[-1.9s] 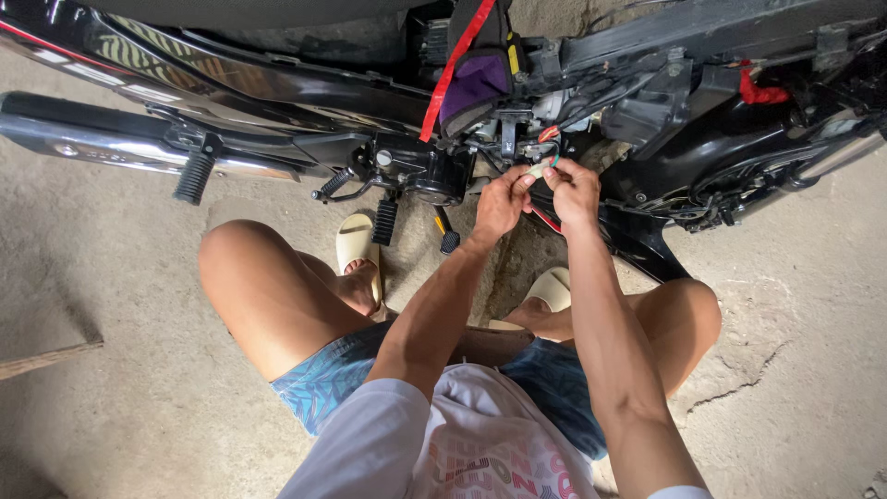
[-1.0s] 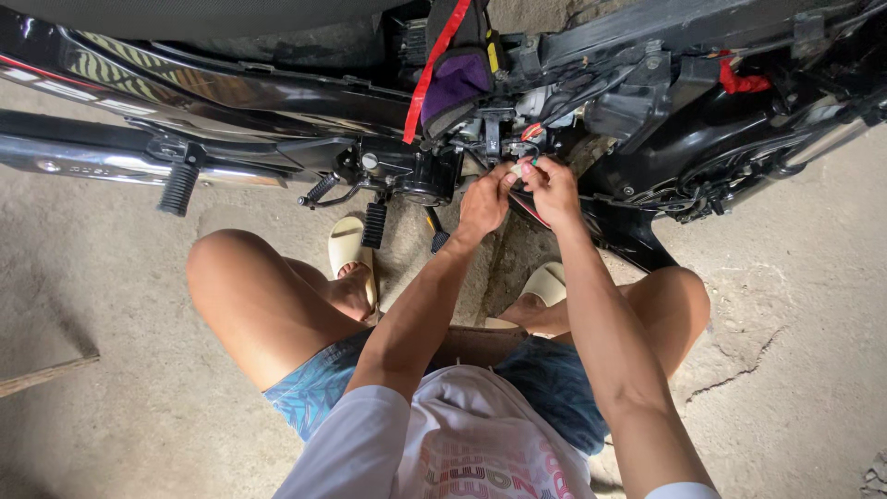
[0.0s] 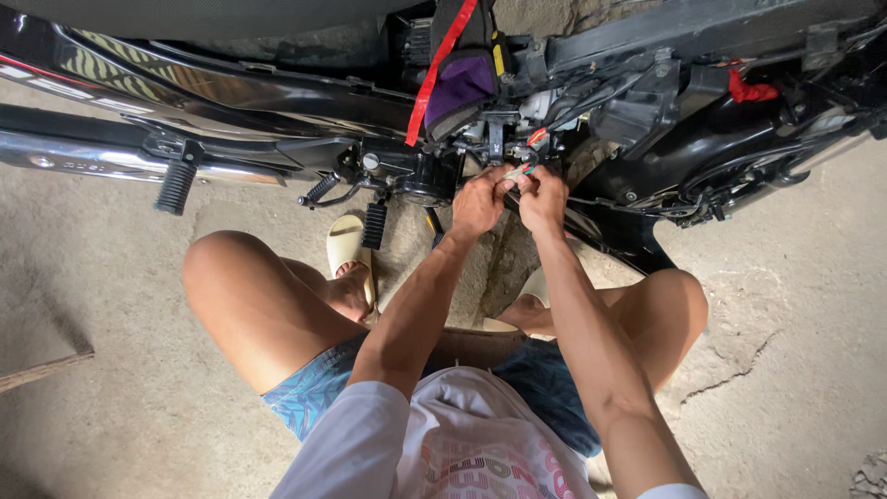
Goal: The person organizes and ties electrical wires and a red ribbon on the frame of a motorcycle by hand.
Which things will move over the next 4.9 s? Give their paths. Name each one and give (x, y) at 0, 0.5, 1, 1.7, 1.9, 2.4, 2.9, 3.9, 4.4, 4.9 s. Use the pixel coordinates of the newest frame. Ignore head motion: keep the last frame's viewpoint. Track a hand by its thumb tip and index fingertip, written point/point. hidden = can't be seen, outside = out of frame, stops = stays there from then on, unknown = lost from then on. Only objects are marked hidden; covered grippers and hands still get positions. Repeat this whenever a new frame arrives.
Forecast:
red ribbon: (748, 90) (748, 90) (748, 90) (748, 90) (748, 90) (748, 90) (748, 90) (748, 90) (744, 114) (709, 101)
black cable with orange wire ends: (554, 123) (554, 123) (554, 123) (554, 123) (554, 123) (554, 123) (576, 120) (578, 117) (593, 112) (592, 111)
left hand: (510, 179)/(512, 167) (512, 183)/(509, 168) (500, 187)/(504, 168) (442, 168)/(441, 170) (434, 161)/(428, 167) (463, 188)/(464, 181) (554, 150)/(559, 119) (558, 146)/(557, 130) (591, 126)/(584, 120) (591, 124)/(585, 116)
right hand: (522, 178)/(525, 175) (524, 168)/(521, 168) (520, 185)/(519, 173) (493, 202)/(490, 195) (523, 206)/(520, 200) (533, 204)/(532, 195) (603, 160)/(618, 140) (619, 157)/(610, 150) (710, 107)/(719, 84) (714, 92)/(706, 87)

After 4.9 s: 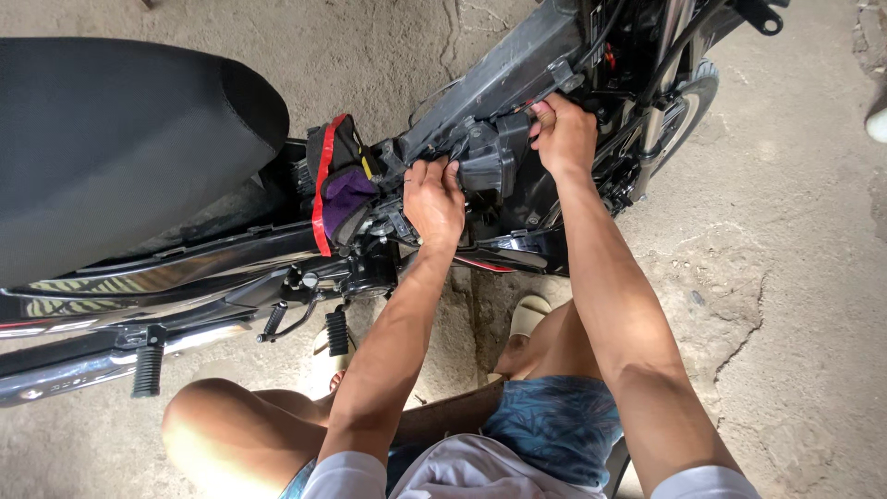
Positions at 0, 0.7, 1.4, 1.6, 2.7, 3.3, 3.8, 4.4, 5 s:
red ribbon: (536, 107) (555, 110) stops
black cable with orange wire ends: (457, 150) (458, 155) (447, 178) (441, 181) (452, 167) (450, 170) (455, 163) (458, 160) (450, 160)
left hand: (454, 163)/(447, 159) (450, 171)/(440, 172) (439, 204)/(436, 189) (427, 208)/(425, 194) (426, 196)/(425, 191) (433, 183)/(439, 176) (447, 191)/(437, 184) (447, 190)/(445, 182) (432, 185)/(436, 183)
right hand: (536, 100)/(530, 97) (536, 142)/(544, 125) (527, 182)/(521, 177) (487, 193)/(478, 188) (449, 174)/(441, 185) (450, 186)/(446, 182) (452, 169)/(447, 171) (460, 173)/(451, 172) (448, 169)/(439, 171)

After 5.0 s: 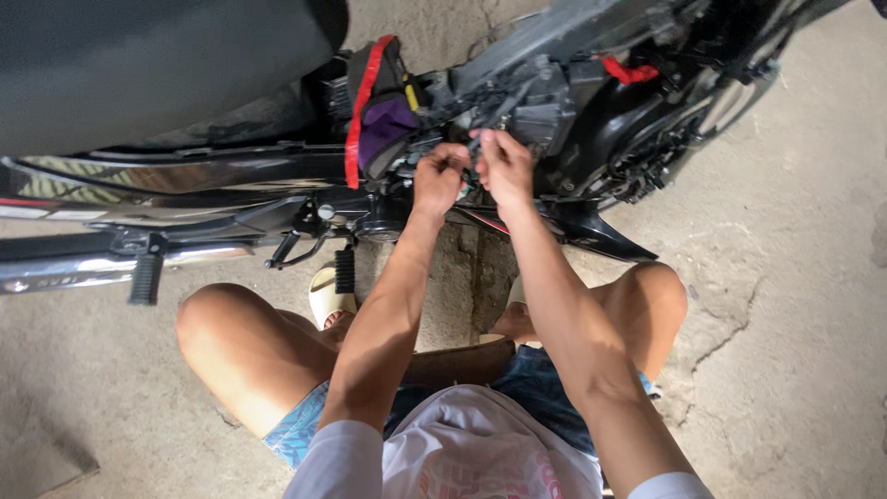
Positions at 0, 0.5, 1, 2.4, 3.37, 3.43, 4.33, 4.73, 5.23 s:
red ribbon: (628, 72) (628, 72) (633, 106) (664, 105) (630, 103) (628, 104) (623, 98) (616, 94) (634, 101)
black cable with orange wire ends: (489, 128) (463, 147) stops
left hand: (464, 152)/(468, 150) (570, 165)/(579, 154) (516, 154)/(507, 140) (586, 119)/(610, 88) (572, 153)/(581, 124) (574, 151)/(584, 116) (581, 142)/(580, 124) (590, 137)/(587, 136) (584, 124)/(582, 127)
right hand: (485, 136)/(474, 138) (588, 146)/(580, 125) (610, 107)/(598, 106) (613, 106)/(599, 103) (593, 110)/(583, 111) (594, 111)/(584, 112) (564, 124)/(584, 85) (563, 119)/(570, 88) (584, 118)/(593, 92)

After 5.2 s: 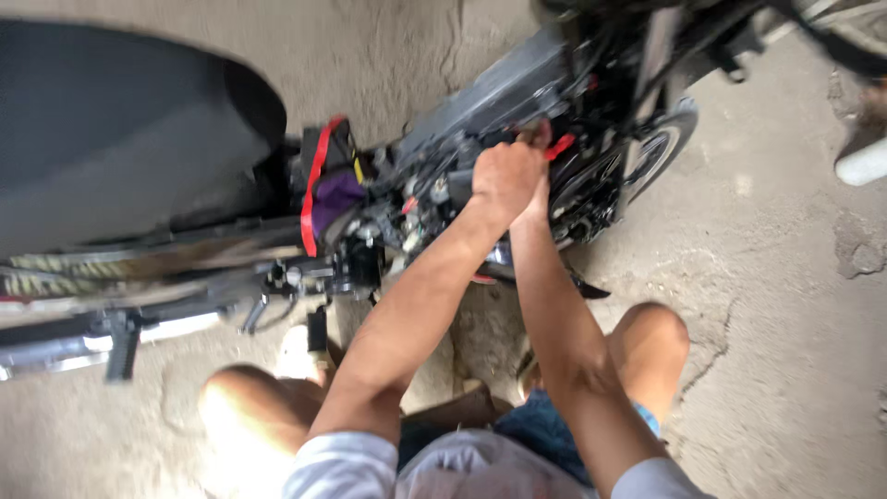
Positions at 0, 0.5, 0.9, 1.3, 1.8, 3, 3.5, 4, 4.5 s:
red ribbon: (557, 147) (551, 155) (561, 155) (559, 157) (542, 161) (543, 154) (536, 135) (521, 136) (515, 149)
left hand: (526, 164)/(526, 166) (528, 169)/(528, 156) (539, 175)/(540, 153) (535, 182)/(539, 162) (527, 184)/(526, 169) (534, 207)/(527, 206) (527, 191)/(527, 163) (520, 182)/(517, 148) (522, 166)/(525, 153)
right hand: (528, 157)/(534, 134) (524, 158)/(526, 142) (536, 164)/(531, 151) (536, 168)/(527, 167) (539, 170)/(533, 177) (542, 178)/(536, 186) (551, 152)/(550, 128) (523, 161)/(525, 115) (526, 159)/(527, 138)

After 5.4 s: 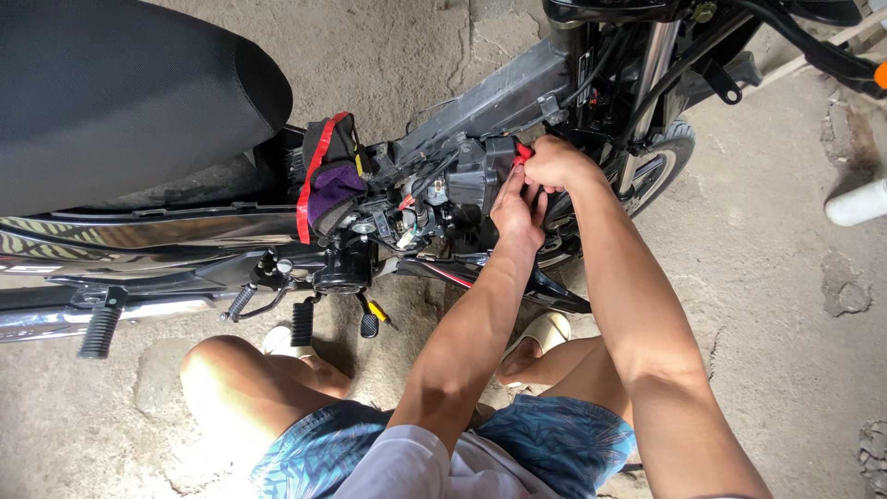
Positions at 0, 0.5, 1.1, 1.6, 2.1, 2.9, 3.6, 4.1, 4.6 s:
red ribbon: (523, 154) (528, 160) (544, 158) (549, 161) (536, 148) (528, 154) (527, 150) (533, 162) (527, 161)
left hand: (519, 169)/(520, 165) (512, 201)/(521, 205) (511, 259)/(515, 258) (509, 241)/(516, 238) (532, 172)/(530, 148) (525, 176)/(524, 152) (522, 165)/(523, 161) (527, 183)/(533, 189) (519, 185)/(523, 187)
right hand: (530, 174)/(535, 179) (549, 182)/(542, 143) (528, 173)/(527, 159) (556, 172)/(555, 172) (560, 156)/(556, 138) (536, 167)/(533, 146) (536, 163)/(534, 150) (544, 168)/(548, 139) (588, 194)/(582, 173)

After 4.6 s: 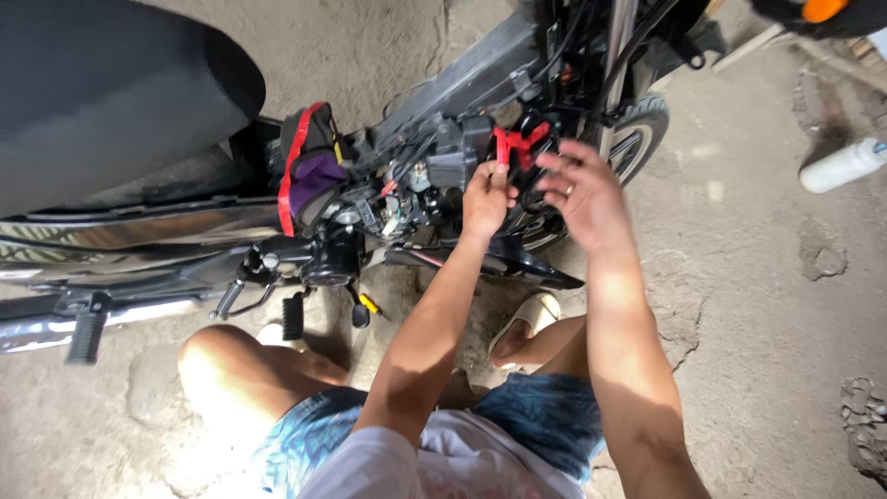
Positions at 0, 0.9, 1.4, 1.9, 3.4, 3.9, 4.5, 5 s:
left hand: (504, 165)/(509, 167) (505, 177)/(514, 186) (497, 178)/(499, 187) (505, 186)/(505, 176) (510, 175)/(516, 170) (509, 173)/(511, 161) (514, 160)/(502, 149) (513, 147)/(506, 140)
right hand: (569, 168)/(564, 149) (524, 165)/(518, 141) (525, 119)/(522, 118) (509, 129)/(513, 144) (523, 150)/(518, 121) (516, 144)/(522, 105) (521, 156)/(520, 113) (520, 149)/(517, 115)

